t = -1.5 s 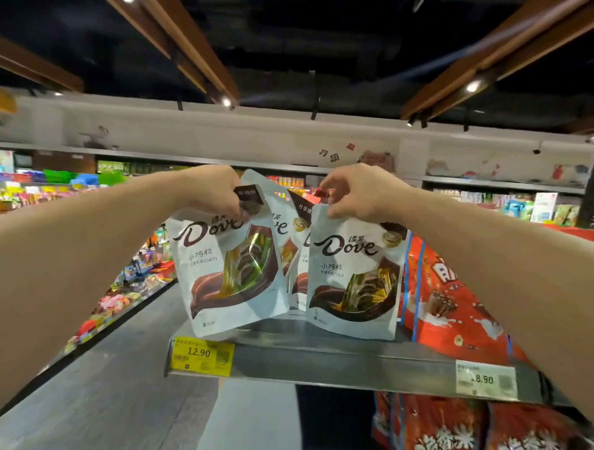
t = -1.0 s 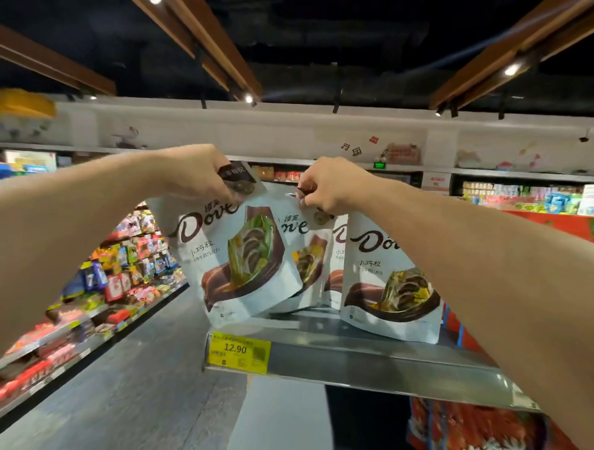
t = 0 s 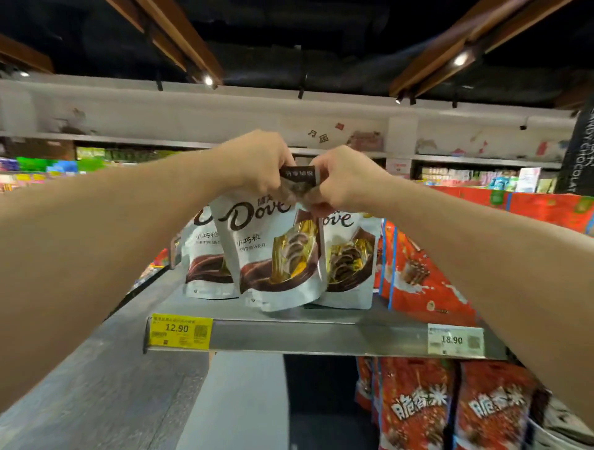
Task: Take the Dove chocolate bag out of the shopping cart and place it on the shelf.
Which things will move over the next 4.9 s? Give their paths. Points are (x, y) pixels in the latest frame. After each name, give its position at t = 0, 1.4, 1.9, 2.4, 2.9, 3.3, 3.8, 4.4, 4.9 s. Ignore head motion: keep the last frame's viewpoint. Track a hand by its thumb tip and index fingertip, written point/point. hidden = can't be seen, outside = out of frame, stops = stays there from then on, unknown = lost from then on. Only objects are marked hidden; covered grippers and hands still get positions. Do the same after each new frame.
white Dove chocolate bag: (274, 241) (243, 280) stops
left hand: (294, 198)/(295, 192) (201, 301)/(186, 255) unknown
right hand: (309, 205)/(307, 198) (255, 297)/(267, 291) unknown

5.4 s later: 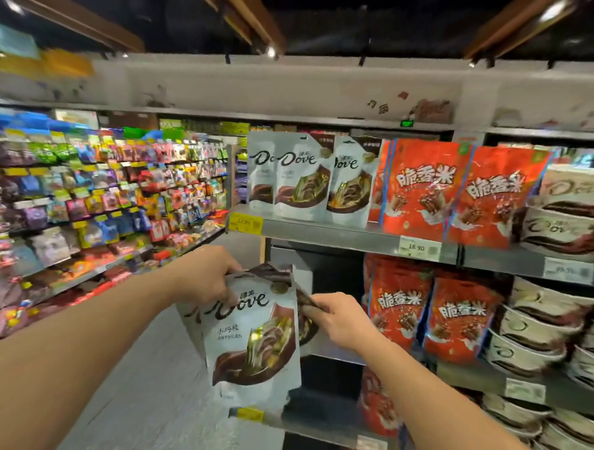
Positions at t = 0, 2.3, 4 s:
white Dove chocolate bag: (252, 339) (242, 281) (247, 284)
white Dove chocolate bag: (192, 325) (207, 278) (209, 281)
white Dove chocolate bag: (304, 311) (312, 261) (312, 261)
left hand: (240, 301)/(237, 291) (235, 267)/(236, 253) (242, 265)/(227, 258)
right hand: (303, 305)/(306, 324) (265, 290)/(261, 293) (263, 291)/(270, 294)

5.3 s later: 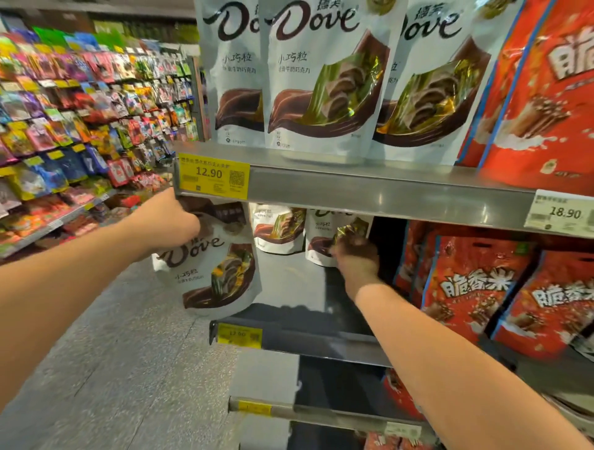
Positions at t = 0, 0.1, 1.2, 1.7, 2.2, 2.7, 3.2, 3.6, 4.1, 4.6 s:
white Dove chocolate bag: (215, 264) (218, 262) (278, 237) (280, 228) stops

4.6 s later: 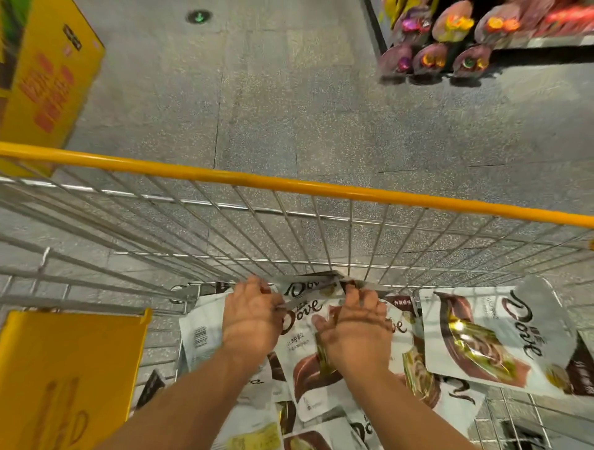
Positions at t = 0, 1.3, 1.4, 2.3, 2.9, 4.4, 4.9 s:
white Dove chocolate bag: (308, 348) outside hidden hidden hidden hidden hidden
left hand: (286, 305)/(286, 297) (275, 324)/(283, 317) (394, 328)/(430, 300) unknown
right hand: (314, 310)/(355, 281) outside/(475, 368) outside unknown

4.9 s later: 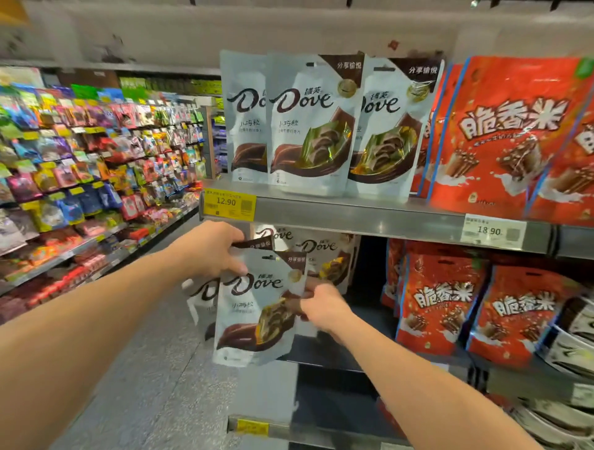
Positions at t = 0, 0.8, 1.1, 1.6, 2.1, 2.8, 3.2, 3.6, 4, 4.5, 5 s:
white Dove chocolate bag: (260, 311) (274, 264) (275, 258) (275, 258) (275, 258) (275, 258) (275, 258) (275, 258) hidden hidden hidden
white Dove chocolate bag: (204, 306) (135, 325) (162, 309) (268, 300) (322, 282) (324, 277) (332, 261) stops
left hand: (249, 271)/(236, 260) (141, 289)/(138, 269) (171, 282)/(170, 273) (272, 274)/(274, 260) (255, 259)/(249, 257) (276, 269)/(271, 264) (286, 307)/(275, 295) outside unknown
right hand: (292, 304)/(291, 289) (293, 260)/(300, 259) (299, 264)/(303, 259) (281, 297)/(277, 285) (329, 278)/(337, 275) (339, 279)/(351, 271) (305, 314)/(309, 313) outside outside outside outside

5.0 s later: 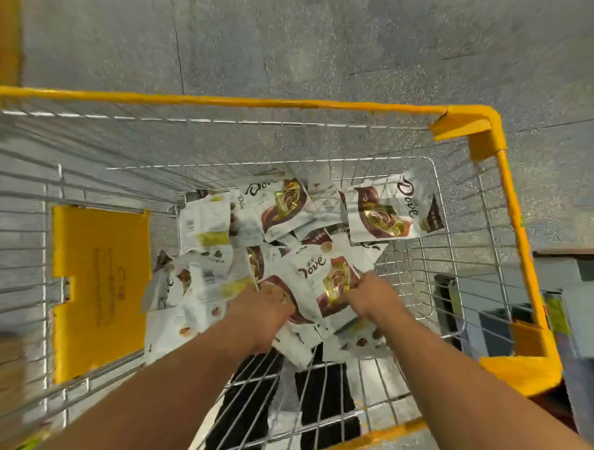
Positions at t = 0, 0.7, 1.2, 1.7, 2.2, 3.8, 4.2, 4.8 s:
pair of white Dove chocolate bags: (311, 288) (311, 288) (312, 293) (317, 278) (295, 170) hidden hidden hidden
white Dove chocolate bag: (357, 339) (357, 339) (357, 339) (378, 354) (449, 426) hidden hidden hidden
left hand: (271, 334)/(289, 307) (287, 275)/(328, 241) (301, 291)/(315, 270) (295, 265)/(303, 264) (261, 87)/(265, 68) unknown
right hand: (338, 295)/(359, 287) (340, 299)/(364, 301) (346, 304)/(356, 295) (356, 295)/(373, 288) (518, 401)/(507, 292) unknown

